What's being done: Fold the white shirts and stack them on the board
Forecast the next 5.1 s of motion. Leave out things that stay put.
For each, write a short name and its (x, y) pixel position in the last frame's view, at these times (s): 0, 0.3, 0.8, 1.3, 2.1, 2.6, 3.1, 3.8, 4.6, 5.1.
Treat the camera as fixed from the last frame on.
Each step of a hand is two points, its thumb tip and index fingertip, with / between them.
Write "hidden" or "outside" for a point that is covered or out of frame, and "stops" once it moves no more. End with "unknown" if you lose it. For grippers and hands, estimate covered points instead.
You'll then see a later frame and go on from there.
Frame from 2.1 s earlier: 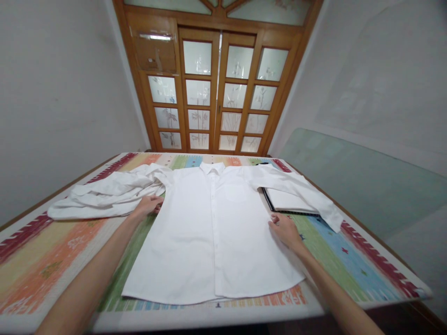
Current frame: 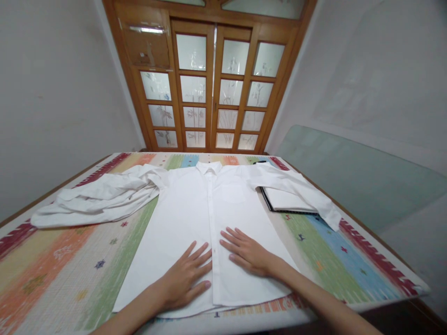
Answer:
left hand: (207, 286)/(221, 263) (201, 302)/(209, 257) (200, 264)/(201, 272) (216, 194)/(215, 185) (214, 190)/(213, 182) (212, 182)/(211, 176) (211, 177)/(208, 173) (206, 175)/(208, 173) (208, 169)/(210, 170) (208, 169)/(209, 170)
right hand: (232, 259)/(220, 243) (225, 230)/(220, 214) (215, 194)/(215, 187) (215, 193)/(214, 186) (219, 173)/(221, 169) (224, 174)/(227, 170) (221, 178)/(223, 173) (209, 171)/(211, 171) stops

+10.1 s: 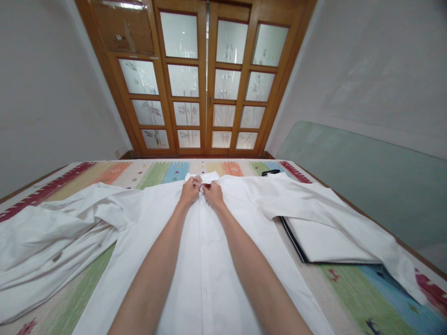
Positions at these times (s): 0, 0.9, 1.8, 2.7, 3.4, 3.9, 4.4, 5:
left hand: (199, 186)/(200, 183) (195, 190)/(195, 191) (185, 186)/(183, 180) (192, 216)/(186, 204) (192, 215)/(189, 204) (192, 210)/(199, 204) (196, 204)/(201, 201) (201, 207)/(202, 206)
right hand: (204, 187)/(205, 188) (209, 188)/(207, 187) (211, 196)/(218, 187) (208, 205)/(199, 195) (199, 208)/(201, 206) (202, 206)/(203, 209) (201, 204)/(202, 207) (206, 203)/(204, 207)

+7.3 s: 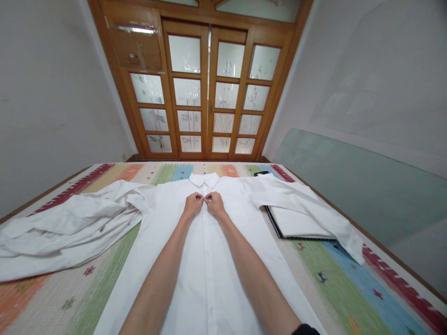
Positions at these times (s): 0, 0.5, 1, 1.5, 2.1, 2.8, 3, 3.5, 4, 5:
left hand: (202, 199)/(204, 199) (202, 199)/(204, 199) (201, 199)/(203, 195) (204, 202)/(206, 202) (205, 202)/(207, 203) (202, 199)/(199, 191) (200, 200)/(199, 191) (187, 201)/(184, 194) (191, 217)/(191, 206) (203, 225)/(206, 222)
right hand: (206, 200)/(205, 200) (206, 200)/(205, 201) (208, 198)/(207, 199) (211, 198)/(206, 198) (199, 182)/(200, 180) (206, 181)/(214, 177) (211, 187)/(216, 181) (225, 202)/(229, 194) (215, 219)/(216, 213) (211, 222)/(210, 226)

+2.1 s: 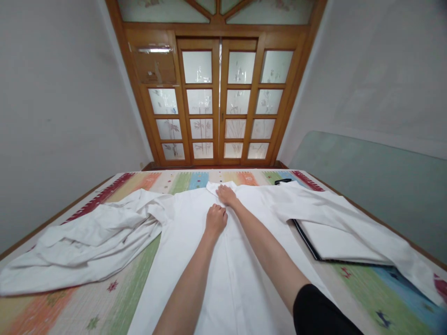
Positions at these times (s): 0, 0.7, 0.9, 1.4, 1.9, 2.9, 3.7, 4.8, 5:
left hand: (224, 212)/(226, 214) (221, 210)/(217, 201) (219, 210)/(217, 201) (205, 212)/(201, 204) (210, 229)/(209, 217) (225, 239)/(227, 236) (224, 237)/(227, 236) (224, 238)/(225, 244) (224, 239)/(226, 244)
right hand: (216, 191)/(217, 188) (224, 190)/(231, 185) (229, 196)/(233, 190) (245, 213)/(249, 204) (237, 232)/(237, 225) (233, 236)/(232, 240) (231, 236)/(230, 241) (229, 239)/(228, 241) (229, 238)/(231, 244)

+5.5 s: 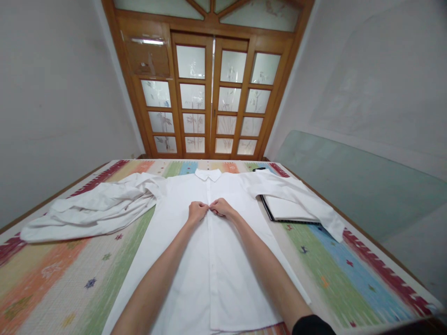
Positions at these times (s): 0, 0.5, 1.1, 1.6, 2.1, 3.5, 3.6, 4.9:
left hand: (206, 208)/(208, 211) (204, 209)/(205, 210) (203, 214)/(208, 208) (204, 213)/(208, 209) (204, 213)/(208, 209) (202, 214)/(205, 215) (201, 214)/(204, 215) (200, 226)/(207, 228)
right hand: (210, 208)/(213, 212) (211, 209)/(212, 211) (208, 208)/(209, 208) (212, 207)/(208, 208) (212, 209)/(209, 208) (209, 209)/(210, 208) (209, 209)/(210, 208) (209, 228)/(212, 228)

